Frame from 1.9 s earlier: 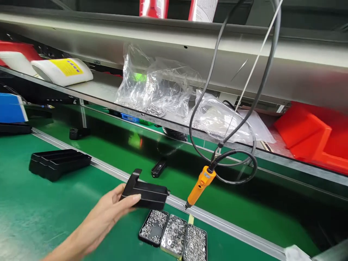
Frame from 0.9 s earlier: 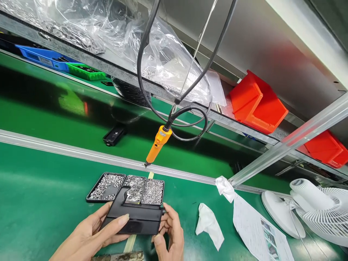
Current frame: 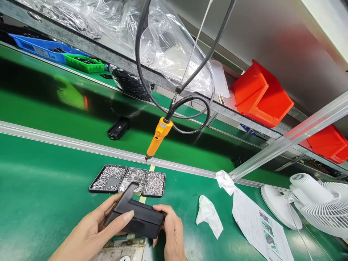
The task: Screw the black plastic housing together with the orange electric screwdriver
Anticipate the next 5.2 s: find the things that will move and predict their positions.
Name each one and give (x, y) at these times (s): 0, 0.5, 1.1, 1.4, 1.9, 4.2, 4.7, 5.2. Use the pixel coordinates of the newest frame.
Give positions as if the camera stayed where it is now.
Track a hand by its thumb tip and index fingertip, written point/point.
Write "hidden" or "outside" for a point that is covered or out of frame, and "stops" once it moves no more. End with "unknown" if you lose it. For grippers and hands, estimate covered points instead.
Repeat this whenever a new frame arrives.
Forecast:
black plastic housing: (137, 217) (139, 213) (141, 212) (145, 221) (146, 225) (146, 217) (147, 220) (147, 221)
left hand: (129, 209)/(128, 192) (110, 194)/(131, 190) (106, 195)/(136, 188) unknown
right hand: (167, 214)/(154, 209) (153, 226)/(158, 205) (158, 223)/(160, 198) (152, 231)/(158, 199) (155, 222)/(164, 202) (164, 219)/(172, 204) (156, 238)/(172, 208) (153, 248)/(174, 206)

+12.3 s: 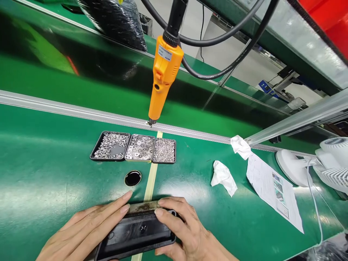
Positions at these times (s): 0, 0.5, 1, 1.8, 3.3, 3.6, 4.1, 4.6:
black plastic housing: (137, 233) (147, 214) hidden hidden (147, 216) stops
orange electric screwdriver: (163, 78) (163, 78) (163, 78) (163, 78) (163, 78) (163, 78) (163, 78) (183, 111)
small silver screw: hidden hidden hidden hidden hidden hidden (117, 159) (127, 178)
right hand: outside/(160, 212) (196, 187)/(181, 176) (189, 181)/(176, 179) (183, 182)/(173, 181) (182, 183)/(173, 182) (182, 182)/(173, 183) (176, 123)/(180, 112) (161, 103)/(173, 86)

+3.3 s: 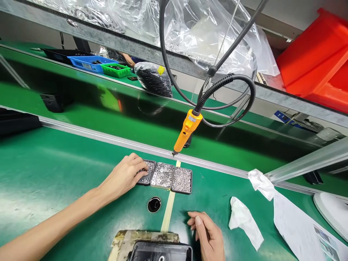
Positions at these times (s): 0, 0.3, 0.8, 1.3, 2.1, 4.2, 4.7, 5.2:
black plastic housing: (162, 254) (162, 254) (162, 254) (162, 254) (162, 254) hidden hidden outside
orange electric screwdriver: (187, 131) (187, 131) (187, 131) (202, 153) (190, 178) (160, 175) (170, 173) hidden
small silver screw: hidden hidden (146, 184) (153, 202) (141, 211) (126, 197) (129, 200) hidden
left hand: (146, 170)/(146, 173) (148, 167)/(145, 172) (145, 182)/(147, 183) (152, 201)/(154, 195) (151, 209)/(155, 198) unknown
right hand: (197, 218)/(188, 216) (197, 216)/(188, 217) (195, 159)/(197, 148) (188, 148)/(195, 135) (185, 168)/(175, 173) (153, 173)/(153, 176) (168, 167)/(163, 170) unknown

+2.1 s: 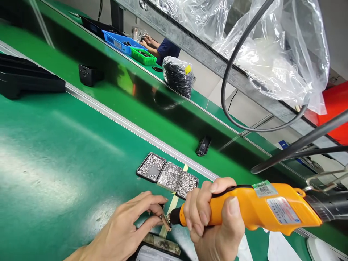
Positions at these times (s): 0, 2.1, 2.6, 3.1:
black plastic housing: (158, 255) hidden hidden outside
orange electric screwdriver: (247, 208) (194, 186) (208, 188) hidden
small silver screw: (162, 217) (144, 194) (147, 199) hidden
right hand: (233, 191)/(219, 193) (180, 179)/(177, 181) (200, 178)/(192, 179) unknown

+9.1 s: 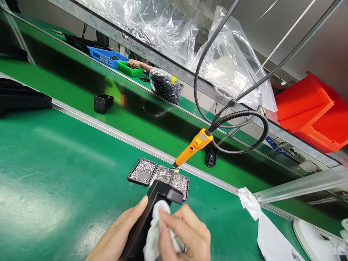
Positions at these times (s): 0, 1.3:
black plastic housing: (147, 221) (142, 212)
left hand: (149, 198)/(156, 203) (141, 194)/(156, 203)

